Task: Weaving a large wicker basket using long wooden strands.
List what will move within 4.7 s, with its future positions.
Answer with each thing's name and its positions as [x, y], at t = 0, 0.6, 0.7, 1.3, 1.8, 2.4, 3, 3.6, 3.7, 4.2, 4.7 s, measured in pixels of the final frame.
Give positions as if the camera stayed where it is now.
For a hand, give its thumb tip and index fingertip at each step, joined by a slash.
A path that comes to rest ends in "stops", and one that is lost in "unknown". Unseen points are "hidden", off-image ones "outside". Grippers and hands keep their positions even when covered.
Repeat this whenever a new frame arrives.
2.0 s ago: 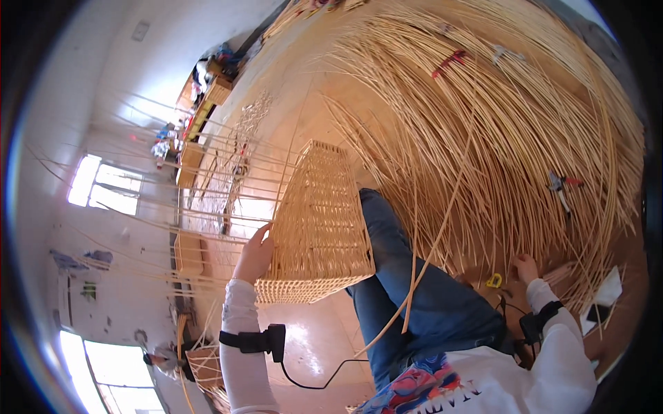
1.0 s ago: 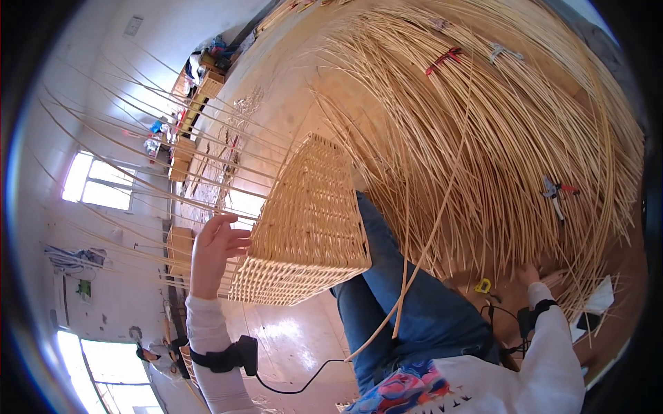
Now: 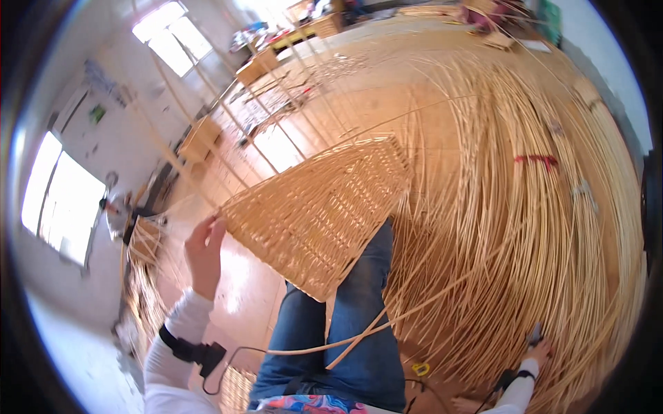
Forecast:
large unfinished wicker basket: [321, 212] [299, 222] [286, 230] [277, 244] [285, 239] [276, 235] [278, 232] [286, 233] [286, 233] [284, 239] [305, 226]
red and white pruning shears: [535, 336] [541, 364] [529, 374] [443, 298] [354, 286] [290, 230] [285, 225] [409, 292] [428, 301] [505, 352] [489, 366]
long wicker strand: [440, 295] [440, 295] [440, 295] [440, 295] [440, 295] [440, 295] [440, 295] [440, 295] [440, 295] [440, 295] [415, 301]
left hand: [222, 226]/[217, 217] [200, 234]/[198, 231] [208, 233]/[205, 225] [259, 223]/[260, 212] [272, 213]/[272, 211] [275, 215]/[277, 206] [272, 219]/[275, 209] [261, 203]/[262, 195] [261, 202]/[261, 195] [234, 242]/[219, 233] [204, 222]/[205, 212]
right hand: [530, 351]/[548, 337] [535, 354]/[544, 353] [541, 354]/[545, 352] [442, 311]/[441, 306] [356, 302]/[363, 298] [303, 249]/[319, 230] [301, 245]/[319, 231] [420, 300]/[423, 297] [438, 309]/[438, 307] [506, 348]/[518, 343] [395, 298]/[388, 300]

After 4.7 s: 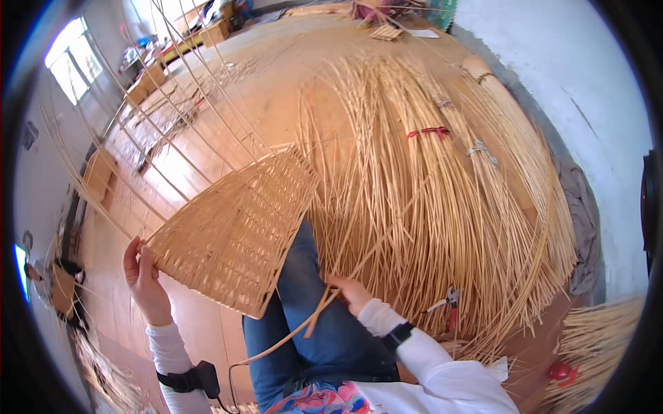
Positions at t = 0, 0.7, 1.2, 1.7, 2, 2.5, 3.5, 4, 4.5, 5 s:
large unfinished wicker basket: [238, 230] [242, 223] [244, 226] [237, 220] [223, 215] [258, 204] [263, 202] [262, 202] [252, 200] [262, 199]
long wicker strand: [357, 269] [408, 225] [419, 244] [400, 263] [383, 321] [395, 298] [263, 209] [272, 208] [251, 216] [324, 199]
long wicker strand: [327, 290] [388, 232] [398, 265] [390, 276] [398, 307] [392, 308] [327, 356] stops
left hand: [142, 252]/[139, 241] [239, 194]/[235, 171] [126, 273]/[128, 266] [153, 264]/[159, 259] [231, 196]/[217, 182] [184, 258]/[172, 253] [181, 275]/[171, 265] [179, 278]/[170, 268] [168, 270]/[162, 264] [200, 250]/[192, 249]
right hand: [337, 276]/[330, 280] [377, 248]/[374, 252] [402, 244]/[401, 249] [383, 286]/[402, 265] [387, 278]/[385, 275] [411, 245]/[400, 246] [220, 225]/[222, 222] [224, 224]/[224, 223] [223, 227]/[223, 229] [221, 232]/[222, 235]

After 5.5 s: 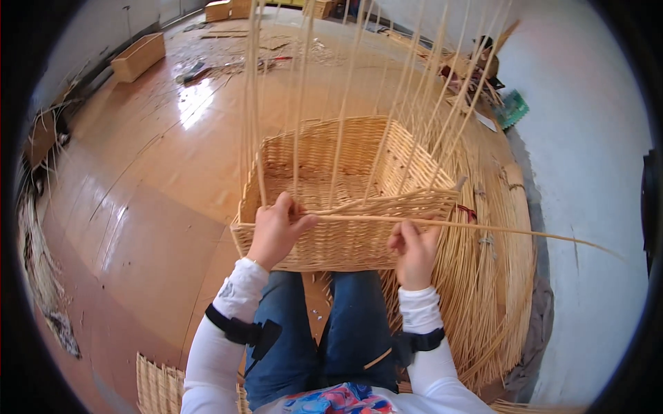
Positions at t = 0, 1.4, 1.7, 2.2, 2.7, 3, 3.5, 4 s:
large unfinished wicker basket: [344, 197] [349, 194] [331, 207] stops
long wicker strand: [456, 225] [339, 198] [449, 300] [457, 295] [471, 311] [459, 321] hidden hidden
long wicker strand: [379, 358] [379, 358] [453, 294] [464, 287] [471, 304] [452, 317] hidden hidden
left hand: [317, 218]/[295, 215] [295, 222]/[289, 221] [346, 324]/[341, 326] [383, 350]/[378, 356] [336, 307]/[334, 312] [301, 289]/[303, 295] [282, 286]/[291, 289] [276, 285]/[287, 288]
right hand: [411, 221]/[420, 211] [378, 186]/[393, 157] [445, 306]/[440, 305] [451, 311]/[443, 309] [444, 326]/[442, 326] [425, 342]/[428, 343] [401, 298]/[402, 297] [401, 287]/[401, 290]

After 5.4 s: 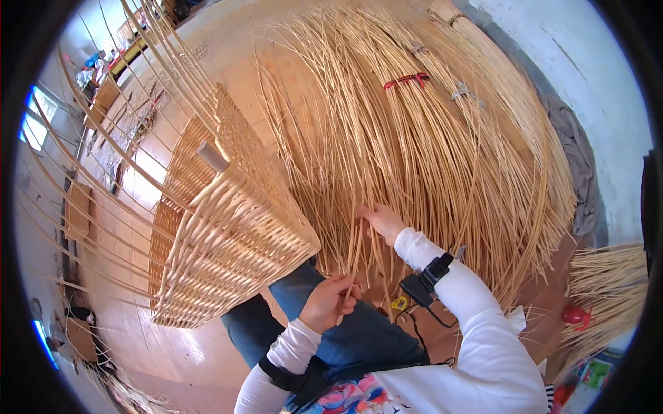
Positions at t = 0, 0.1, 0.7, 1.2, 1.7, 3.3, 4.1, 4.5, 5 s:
large unfinished wicker basket: [228, 217] [228, 217] [228, 217] [228, 217] [228, 217] [228, 217] [216, 209] [210, 213] [209, 212]
long wicker strand: [358, 243] [354, 242] [348, 236] [384, 231] [386, 262] [239, 276] [208, 244] [179, 256] [169, 231]
long wicker strand: [350, 243] [344, 241] [324, 241] [332, 253] [412, 280] [336, 350] stops
left hand: [349, 276]/[359, 282] [342, 277]/[353, 281] [310, 344]/[322, 351] [322, 373]/[330, 382] [277, 369]/[280, 363] [217, 338]/[209, 333] [173, 314]/[157, 309] [169, 296]/[157, 290] [175, 281]/[169, 287]
right hand: [359, 208]/[358, 216] [373, 201]/[366, 211] [391, 218]/[396, 223] [347, 280]/[334, 251] [379, 293]/[368, 305] [221, 314]/[223, 300] [201, 250]/[204, 229] [191, 253]/[194, 232] [170, 252]/[161, 226]

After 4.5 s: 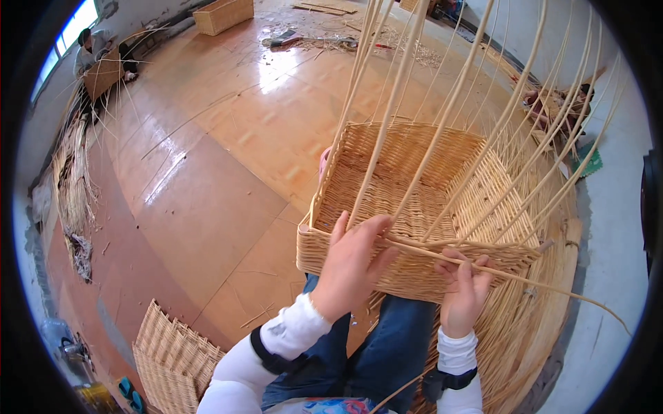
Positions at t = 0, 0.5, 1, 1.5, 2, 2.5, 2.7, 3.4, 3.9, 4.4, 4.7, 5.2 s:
large unfinished wicker basket: [420, 212] [419, 210] [406, 216] [414, 220] [412, 222] [407, 220] [402, 222] [427, 221] [419, 224] [440, 239] [435, 232] [424, 216]
long wicker strand: [492, 271] [523, 265] [493, 200] [507, 284] [518, 268] [516, 189] [527, 274] [559, 288] [552, 246] [543, 278] [548, 277] [481, 254]
left hand: [389, 251]/[383, 231] [398, 242]/[377, 235] [389, 227]/[363, 229] [400, 229]/[364, 227] [432, 241]/[416, 231] [425, 224]/[402, 228] [429, 227]/[403, 225] [476, 240]/[460, 237] [470, 248]/[457, 242] [471, 234]/[465, 222] [484, 262]/[485, 241] [481, 261]/[480, 242]
right hand: [469, 263]/[476, 251] [477, 253]/[495, 235] [533, 205]/[527, 180] [520, 278]/[511, 264] [515, 265]/[522, 257] [549, 181]/[567, 151] [547, 272]/[557, 252] [543, 283]/[552, 271] [553, 251]/[565, 237] [536, 273]/[542, 264] [555, 282]/[548, 264] [474, 271]/[471, 282]

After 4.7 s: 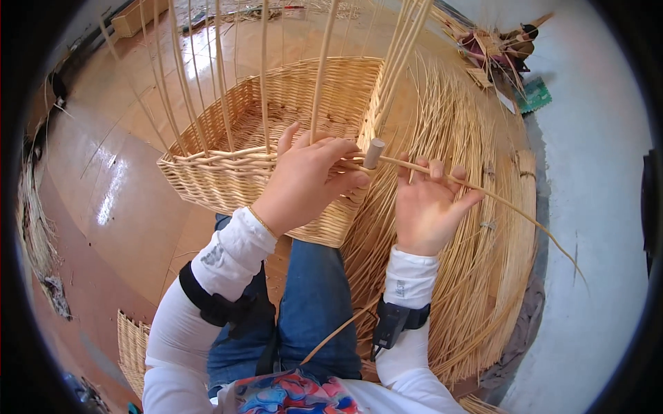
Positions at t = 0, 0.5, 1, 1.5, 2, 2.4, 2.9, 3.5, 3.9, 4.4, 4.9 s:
large unfinished wicker basket: [282, 150] [270, 138] [264, 140] [317, 140] [283, 170] [247, 179] [264, 171] [249, 181] [240, 184] [231, 191] [221, 190]
long wicker strand: [471, 187] [346, 164] [222, 84] [314, 26] [195, 30] [275, 152] [346, 137] [154, 55] [356, 130] [369, 133] [201, 47]
left hand: [361, 176]/[357, 151] [360, 177]/[352, 154] [318, 155]/[302, 135] [331, 167]/[328, 121] [211, 189]/[211, 136] [177, 204]/[189, 170] [207, 191]/[193, 190] [207, 179]/[199, 186] [180, 189]/[170, 198] [147, 170]/[146, 187] [209, 167]/[206, 179]
right hand: [485, 194]/[463, 169] [320, 182]/[336, 200] [350, 162]/[378, 150] [321, 161]/[340, 161] [207, 182]/[227, 111] [260, 162]/[253, 168] [286, 153]/[289, 149] [149, 61]/[143, 1] [327, 124]/[376, 105] [307, 149]/[346, 120] [187, 56]/outside

